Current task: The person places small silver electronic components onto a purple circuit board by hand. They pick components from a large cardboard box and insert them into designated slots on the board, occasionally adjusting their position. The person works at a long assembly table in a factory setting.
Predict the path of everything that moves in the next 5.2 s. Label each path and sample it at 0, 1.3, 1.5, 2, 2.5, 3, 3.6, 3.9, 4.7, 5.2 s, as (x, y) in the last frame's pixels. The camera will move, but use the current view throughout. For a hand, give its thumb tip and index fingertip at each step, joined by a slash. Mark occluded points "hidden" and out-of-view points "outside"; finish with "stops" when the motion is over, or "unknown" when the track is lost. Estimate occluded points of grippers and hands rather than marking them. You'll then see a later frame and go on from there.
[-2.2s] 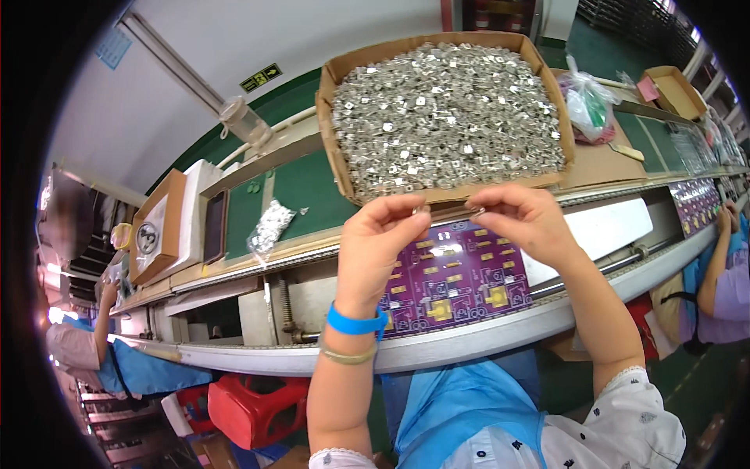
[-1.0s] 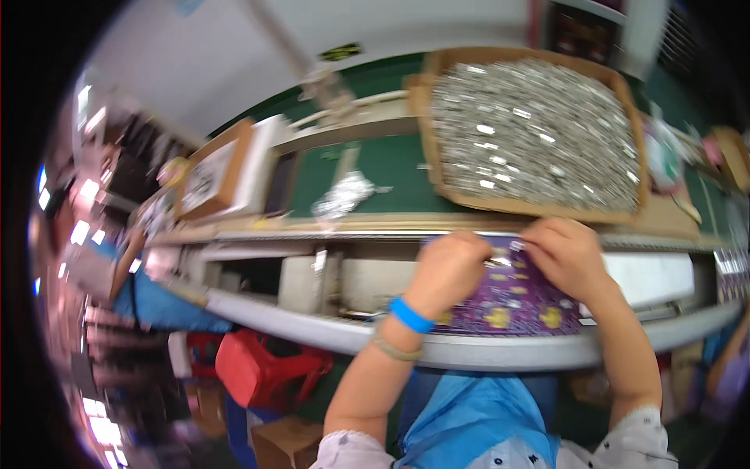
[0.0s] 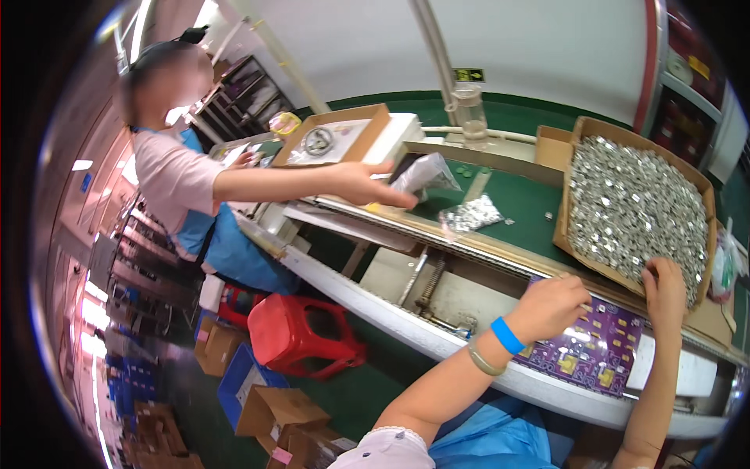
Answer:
small silver metal terminal: hidden hidden hidden (633, 240) (562, 270) (532, 288) (533, 297) stops
small silver metal terminal: hidden hidden hidden (660, 270) (575, 290) (557, 291) (568, 290) stops
left hand: (582, 312)/(584, 303) (622, 262)/(619, 257) (622, 264)/(619, 256) (627, 243)/(626, 234) (558, 272)/(565, 250) (522, 291)/(532, 277) (524, 298)/(533, 290) (521, 299)/(530, 291) (517, 186)/(512, 183) (465, 216)/(459, 202)
right hand: (648, 274)/(652, 267) (669, 270)/(672, 259) (666, 270)/(668, 258) (657, 277)/(659, 266) (579, 301)/(576, 294) (561, 298)/(560, 290) (587, 297)/(588, 290) (612, 290)/(613, 282) (638, 258)/(638, 250) (497, 217)/(494, 202)

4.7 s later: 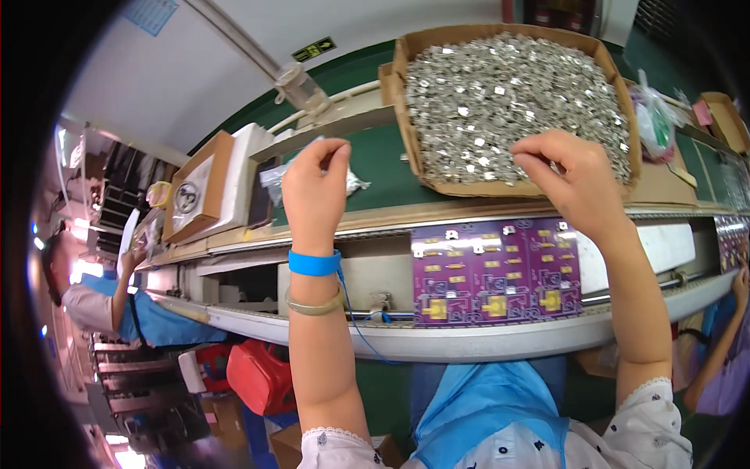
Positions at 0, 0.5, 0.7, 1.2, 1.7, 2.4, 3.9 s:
clear bag of white components: (354, 182) (330, 190) (332, 196) (358, 137) (524, 99) (593, 122) (682, 155)
left hand: (346, 150)/(343, 149) (330, 200)/(320, 188) (326, 198)/(318, 185) (271, 192)/(285, 178) (327, 180)/(333, 178) (340, 177)/(341, 175) (320, 197)/(323, 195)
right hand: (524, 160)/(520, 150) (353, 187)/(344, 173) (348, 201)/(337, 181) (368, 113)/(356, 115) (546, 96)/(528, 80) (610, 132)/(600, 113) (689, 150)/(695, 140)

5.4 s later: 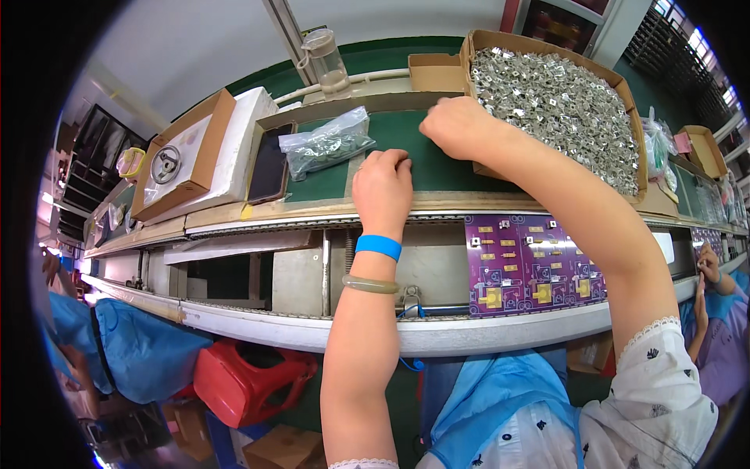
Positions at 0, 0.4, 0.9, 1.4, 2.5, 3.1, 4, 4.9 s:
small green capacitor: hidden hidden hidden hidden hidden hidden (604, 268) (586, 270)
left hand: (406, 162)/(405, 160) (408, 161)/(405, 154) (315, 161)/(310, 156) (372, 162)/(334, 144) (319, 158)/(312, 149) (322, 182)/(353, 158) (595, 311)/(595, 301) (594, 318)/(590, 291)
right hand: (444, 132)/(440, 133) (450, 139)/(445, 138) (345, 143)/(336, 118) (376, 109)/(370, 106) (362, 138)/(362, 131) (374, 192)/(367, 179) (615, 276)/(610, 265) (598, 275)/(595, 266)

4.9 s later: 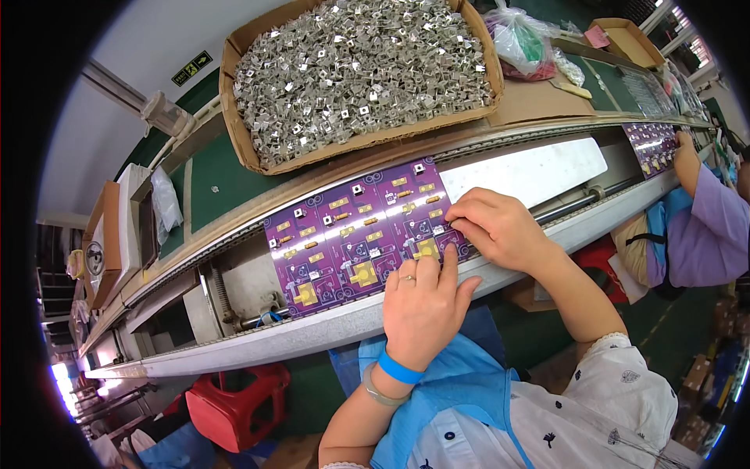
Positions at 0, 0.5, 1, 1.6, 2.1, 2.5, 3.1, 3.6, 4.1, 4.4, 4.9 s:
small green capacitor: hidden hidden hidden hidden hidden hidden hidden (409, 277) (414, 267) (421, 260) (415, 263)
left hand: (472, 280)/(452, 249) (472, 278)/(454, 248) (474, 275)/(455, 247) (450, 277)/(438, 253) (433, 261)/(429, 241) (350, 242)/(389, 243) (350, 254)/(399, 240) (366, 281)/(392, 276) (402, 299)/(400, 290) (406, 296)/(403, 286) (409, 294)/(404, 279)
right hand: (459, 226)/(452, 216) (458, 224)/(451, 216) (457, 223)/(453, 216) (432, 239)/(423, 224) (424, 223)/(425, 216) (424, 233)/(420, 213) (392, 303)/(393, 288) (420, 282)/(406, 269) (426, 274)/(410, 260) (429, 270)/(414, 252) (421, 271)/(411, 254)

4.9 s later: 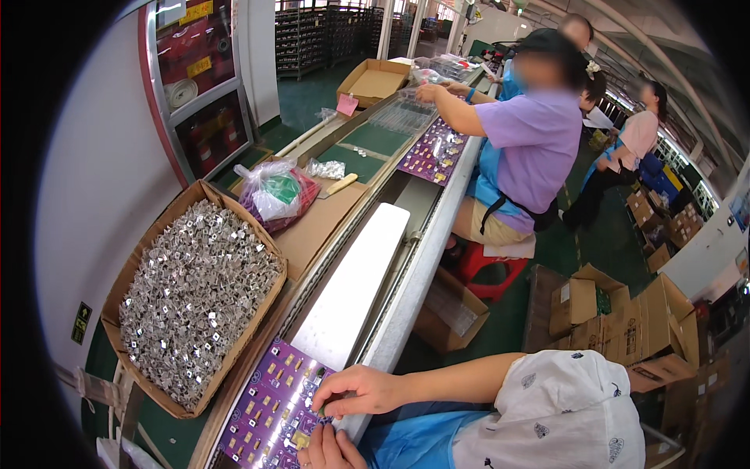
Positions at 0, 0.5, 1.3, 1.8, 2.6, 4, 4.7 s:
small green capacitor: (322, 412) (311, 406) (305, 404) (301, 403) (300, 410) hidden (296, 416)
left hand: (339, 431)/(329, 424) (336, 429)/(325, 424) (337, 428)/(325, 422) (346, 423)/(330, 418) (348, 422)/(329, 417) outside outside
right hand: (329, 414)/(316, 408) (319, 411)/(304, 405) (326, 394)/(316, 391) (310, 398)/(301, 394) (313, 404)/(300, 404) outside outside

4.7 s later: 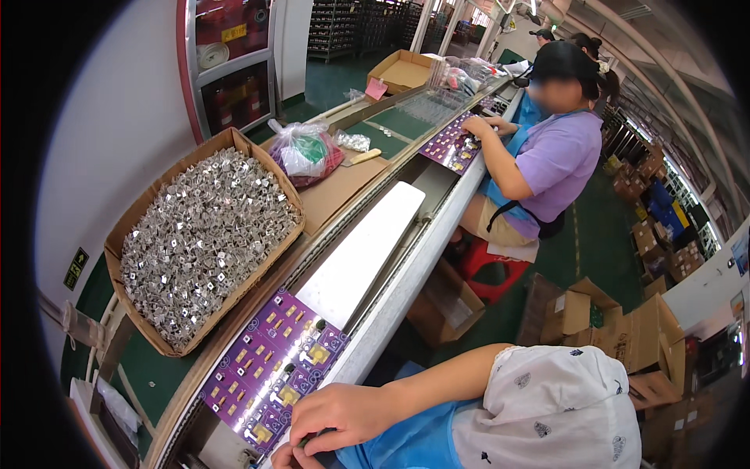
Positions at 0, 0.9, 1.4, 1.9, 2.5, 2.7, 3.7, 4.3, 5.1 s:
small green capacitor: (301, 446) hidden hidden hidden hidden hidden (263, 390) stops
left hand: (295, 446)/(292, 441) (299, 455)/(287, 450) (307, 467)/(303, 462) (329, 468)/(321, 463) (321, 468)/(319, 464) outside/(317, 464) (310, 418)/(286, 407) stops
right hand: (314, 449)/(299, 443) (298, 447)/(287, 444) (315, 468)/(312, 465) outside/(333, 465) (331, 468)/(325, 463) (331, 468)/(324, 465) (269, 389)/(261, 384) stops

